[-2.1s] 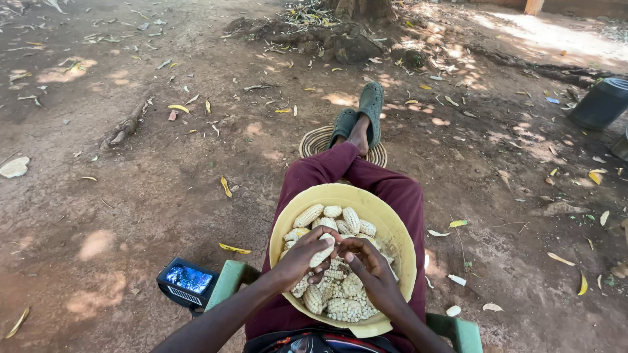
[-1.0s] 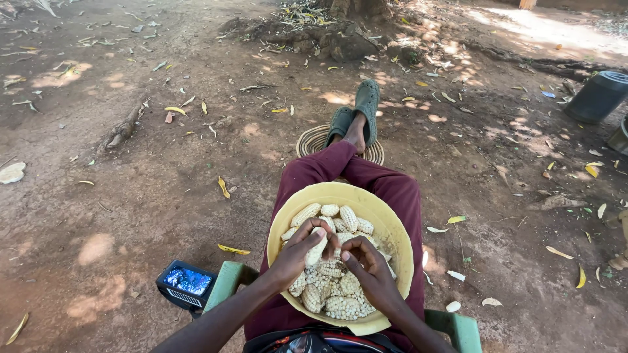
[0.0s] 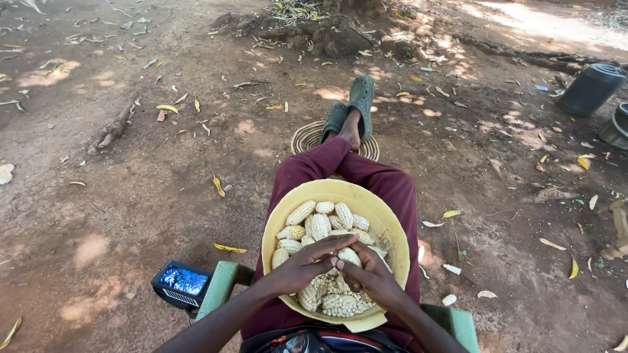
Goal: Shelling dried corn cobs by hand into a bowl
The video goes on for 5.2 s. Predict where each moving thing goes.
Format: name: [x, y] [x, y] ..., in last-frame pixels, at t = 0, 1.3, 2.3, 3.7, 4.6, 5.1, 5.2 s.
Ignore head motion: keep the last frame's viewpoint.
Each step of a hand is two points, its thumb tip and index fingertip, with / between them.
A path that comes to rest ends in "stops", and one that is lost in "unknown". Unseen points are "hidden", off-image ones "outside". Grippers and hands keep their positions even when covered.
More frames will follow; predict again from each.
left hand: [340, 262]/[355, 238] [335, 251]/[345, 231] [336, 249]/[344, 231] [336, 251]/[344, 232] [342, 263]/[349, 239] [337, 250]/[345, 236] [338, 249]/[346, 236]
right hand: [336, 262]/[329, 243] [344, 249]/[340, 247] [341, 251]/[339, 248] [338, 255]/[333, 251] [346, 245]/[333, 257] [341, 252]/[331, 245] [342, 250]/[329, 246]

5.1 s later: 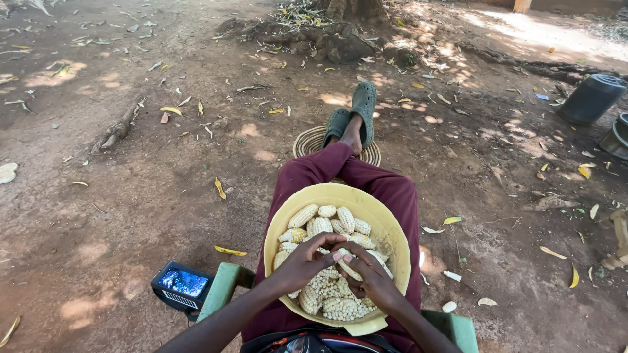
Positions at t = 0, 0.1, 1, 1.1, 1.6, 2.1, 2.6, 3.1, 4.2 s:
small white corn cob: [348, 265] [348, 265] [346, 262] [346, 262] [346, 263] [342, 264] [349, 257] [342, 262] [333, 252]
left hand: [339, 253]/[347, 239] [340, 252]/[348, 240] [336, 254]/[344, 239] [337, 255]/[344, 240] [333, 257]/[344, 239] [328, 260]/[343, 238] [337, 255]/[341, 237] [340, 264]/[350, 245] [343, 256]/[347, 235]
right hand: [343, 255]/[332, 248] [343, 254]/[331, 250] [340, 262]/[334, 252] [338, 263]/[334, 254] [336, 269]/[329, 253] [333, 279]/[325, 251] [343, 254]/[337, 245] [340, 254]/[335, 242] [344, 252]/[339, 233]

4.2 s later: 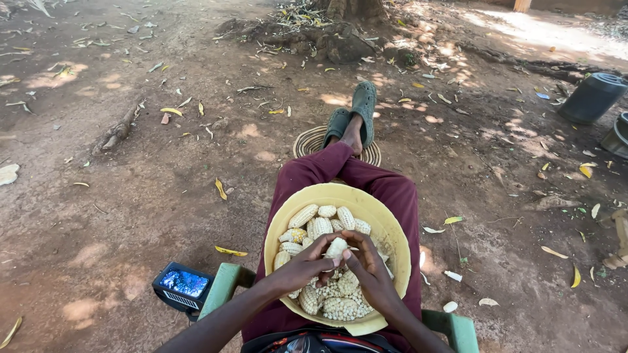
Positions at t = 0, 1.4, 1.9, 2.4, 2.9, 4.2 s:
small white corn cob: [335, 252] [330, 252] [332, 250] [319, 240] [337, 258] [345, 256]
left hand: [345, 256]/[349, 235] [341, 260]/[342, 236] [334, 263]/[345, 237] [326, 234]/[333, 239] [338, 252]/[354, 238] [339, 258]/[350, 242]
right hand: [346, 253]/[341, 233] [343, 255]/[338, 235] [344, 254]/[341, 233] [344, 254]/[343, 250] [340, 264]/[332, 250] [343, 269]/[339, 234]

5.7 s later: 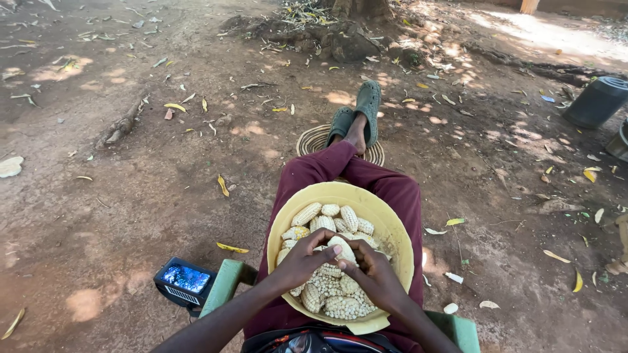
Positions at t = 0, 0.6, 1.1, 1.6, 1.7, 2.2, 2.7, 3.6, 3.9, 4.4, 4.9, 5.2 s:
small white corn cob: [342, 252] [343, 256] [336, 245] [323, 244] [323, 243] [321, 243] [320, 244] [322, 245] [329, 250] [330, 249] [328, 250] [324, 243]
left hand: [340, 246]/[343, 247] [345, 250]/[341, 249] [340, 246]/[346, 242] [337, 244]/[335, 240] [338, 248]/[334, 245] [337, 242]/[337, 240] [337, 246]/[332, 247] [339, 247]/[334, 249] [336, 263]/[343, 244] [329, 266]/[346, 237] [334, 262]/[341, 243] [340, 249]/[335, 238]
right hand: [338, 263]/[335, 247] [352, 250]/[352, 268] [337, 264]/[334, 258] [350, 252]/[342, 253] [347, 254]/[341, 256] [343, 258]/[338, 260] [340, 261]/[338, 267] stops

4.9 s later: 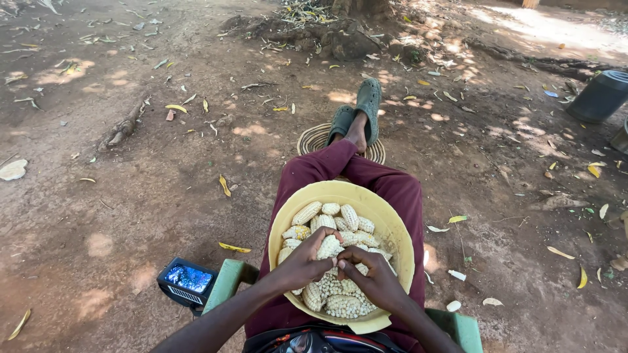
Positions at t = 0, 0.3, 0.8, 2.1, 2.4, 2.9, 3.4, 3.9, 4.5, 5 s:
left hand: [333, 261]/[341, 243] [339, 248]/[335, 237] [342, 260]/[343, 230] [336, 256]/[333, 234] [339, 248]/[336, 225] [338, 252]/[336, 237] [340, 244]/[335, 235] [337, 248]/[332, 243] [336, 241]/[341, 241] [338, 249]/[335, 246]

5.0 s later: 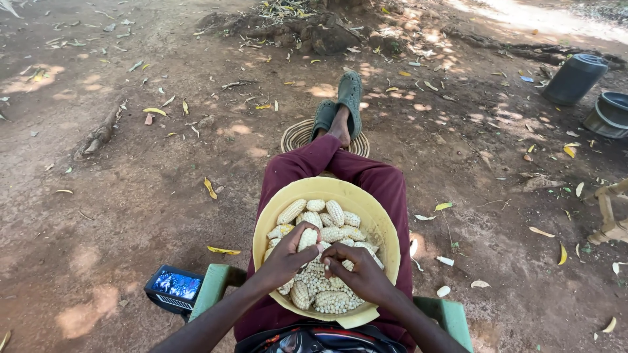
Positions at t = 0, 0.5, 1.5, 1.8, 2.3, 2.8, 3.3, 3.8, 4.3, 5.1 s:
small white corn cob: [307, 241] [310, 247] [313, 247] [311, 249] [310, 251] [312, 247] [310, 249] [310, 246] [322, 251] [325, 252]
left hand: [321, 246]/[319, 243] [323, 246]/[325, 250] [322, 245]/[328, 244] [324, 250]/[325, 248] [328, 254]/[324, 252] [322, 246]/[325, 249] [321, 239]/[322, 248] [321, 241]/[329, 235] stops
right hand: [323, 260]/[322, 264] [323, 260]/[321, 267] [323, 260]/[319, 266] [323, 261]/[321, 267] [324, 261]/[323, 270] [322, 261]/[319, 267] [323, 261]/[322, 269] [322, 261]/[322, 269] [325, 255]/[315, 247] [334, 247]/[316, 242]

